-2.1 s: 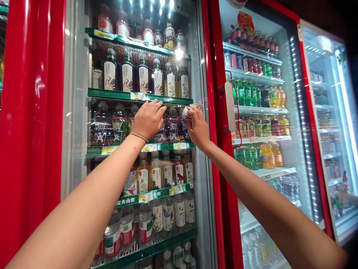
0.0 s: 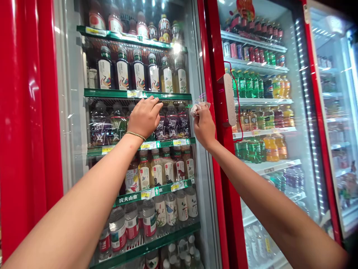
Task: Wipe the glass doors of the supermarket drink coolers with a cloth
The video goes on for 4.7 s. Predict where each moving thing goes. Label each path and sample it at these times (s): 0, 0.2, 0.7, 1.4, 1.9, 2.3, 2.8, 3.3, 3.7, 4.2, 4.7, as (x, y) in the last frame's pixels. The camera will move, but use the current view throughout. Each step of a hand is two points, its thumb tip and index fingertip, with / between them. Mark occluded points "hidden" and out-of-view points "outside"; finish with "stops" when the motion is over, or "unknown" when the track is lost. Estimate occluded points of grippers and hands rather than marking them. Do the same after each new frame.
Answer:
white cloth: (197, 108) (192, 111) (188, 106) (181, 109) (183, 107) (184, 107) (189, 111) (198, 106) (196, 102) (172, 107) (192, 98)
left hand: (159, 114)/(167, 104) (159, 113)/(166, 105) (159, 113)/(165, 105) (158, 113)/(164, 106) (158, 113)/(164, 106) (160, 114)/(165, 108) (161, 116)/(168, 116) (162, 116)/(167, 118) stops
right hand: (197, 116)/(192, 110) (194, 118)/(189, 114) (188, 116)/(183, 109) (184, 115)/(177, 113) (185, 114)/(179, 112) (186, 115)/(180, 113) (190, 119)/(185, 115) (196, 114)/(192, 109) (193, 112)/(188, 109) (174, 114)/(167, 112) (190, 105)/(185, 103)

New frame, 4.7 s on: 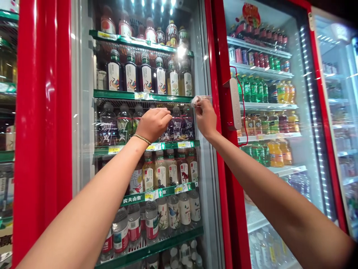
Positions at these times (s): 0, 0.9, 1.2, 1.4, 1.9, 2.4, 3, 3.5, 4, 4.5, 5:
white cloth: (199, 101) (181, 110) (208, 107) (186, 111) (195, 110) (201, 112) (189, 118) (180, 115) (178, 116) (179, 111) (178, 103)
left hand: (169, 118)/(171, 120) (169, 119)/(171, 120) (169, 119)/(170, 120) (168, 119)/(170, 120) (168, 119)/(171, 120) (169, 119)/(171, 121) (166, 116)/(167, 103) (159, 119)/(160, 101) (152, 123)/(154, 105) (153, 123)/(148, 102) (153, 122)/(147, 103)
right hand: (196, 109)/(191, 106) (186, 117)/(178, 113) (206, 115)/(200, 110) (189, 119)/(181, 114) (196, 120)/(190, 116) (202, 121)/(195, 116) (192, 127)/(184, 119) (188, 125)/(174, 114) (180, 128)/(170, 118) (182, 122)/(173, 111) (178, 116)/(169, 102)

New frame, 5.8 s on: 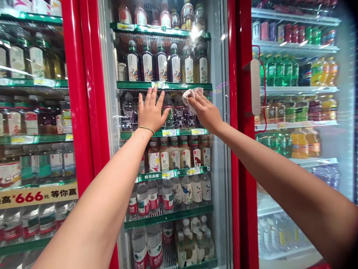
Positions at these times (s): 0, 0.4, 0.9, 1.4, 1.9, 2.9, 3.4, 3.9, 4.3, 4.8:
white cloth: (191, 96) (188, 97) (188, 94) (190, 88) (183, 86) (172, 89) (163, 91) (150, 92) (150, 87) (138, 88)
left hand: (169, 109)/(165, 92) (170, 109)/(167, 92) (170, 109)/(167, 92) (170, 109)/(166, 92) (168, 109)/(165, 91) (146, 110)/(149, 99) (140, 114)/(144, 104) (130, 111)/(132, 101) (128, 110)/(127, 99) (125, 110)/(124, 98)
right hand: (194, 106)/(183, 96) (188, 106)/(180, 98) (190, 103)/(180, 94) (192, 100)/(181, 89) (182, 102)/(175, 85) (177, 104)/(164, 90) (173, 103)/(159, 95) (161, 104)/(145, 95) (159, 101)/(145, 92) (150, 102)/(134, 91)

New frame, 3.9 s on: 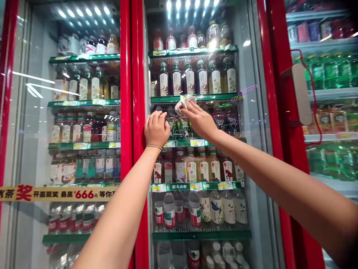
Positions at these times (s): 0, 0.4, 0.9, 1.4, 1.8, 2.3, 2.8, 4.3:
white cloth: (183, 105) (184, 100) (173, 102) (172, 105) (158, 106) (149, 110) (161, 106) (210, 116)
left hand: (165, 122)/(167, 114) (163, 122)/(163, 112) (161, 122)/(160, 111) (161, 127)/(161, 117) (160, 138)/(163, 127) (159, 150)/(163, 140) (160, 148)/(163, 138) (161, 148)/(161, 136)
right hand: (194, 116)/(179, 108) (192, 113)/(178, 105) (183, 113)/(169, 104) (183, 111)/(167, 106) (169, 114)/(154, 109) (158, 118)/(144, 115) (167, 118)/(154, 115) (218, 128)/(203, 118)

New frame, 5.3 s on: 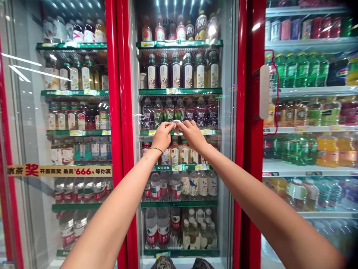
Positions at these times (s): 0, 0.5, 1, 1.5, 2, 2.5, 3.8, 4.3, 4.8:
white cloth: (177, 123) (181, 131) (186, 132) (151, 126) (145, 122) (145, 128) (150, 124) (158, 127) (167, 130)
left hand: (168, 131)/(176, 124) (179, 132)/(179, 130) (180, 134)/(181, 133) (145, 132)/(151, 127) (140, 128)/(144, 118) (144, 133)/(146, 124) (144, 132)/(153, 124) (151, 133)/(161, 126) (162, 134)/(171, 128)
right hand: (183, 130)/(175, 125) (185, 135)/(183, 132) (187, 147)/(187, 134) (182, 149)/(183, 137) stops

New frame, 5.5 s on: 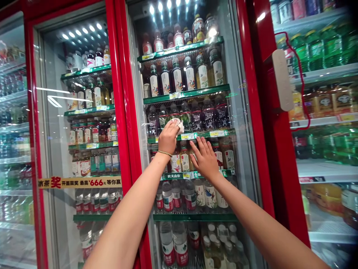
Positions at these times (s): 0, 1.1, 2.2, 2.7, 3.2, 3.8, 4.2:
white cloth: (177, 125) (178, 130) (193, 123) (201, 126) (218, 117) (216, 123) (221, 122)
left hand: (174, 133)/(182, 127) (177, 130)/(179, 129) (173, 136)/(174, 125) stops
right hand: (192, 154)/(190, 141) (188, 130)/(182, 129) (200, 130)/(191, 122) (209, 131)/(197, 124) (225, 131)/(213, 117) (228, 133)/(214, 120) (237, 132)/(222, 119)

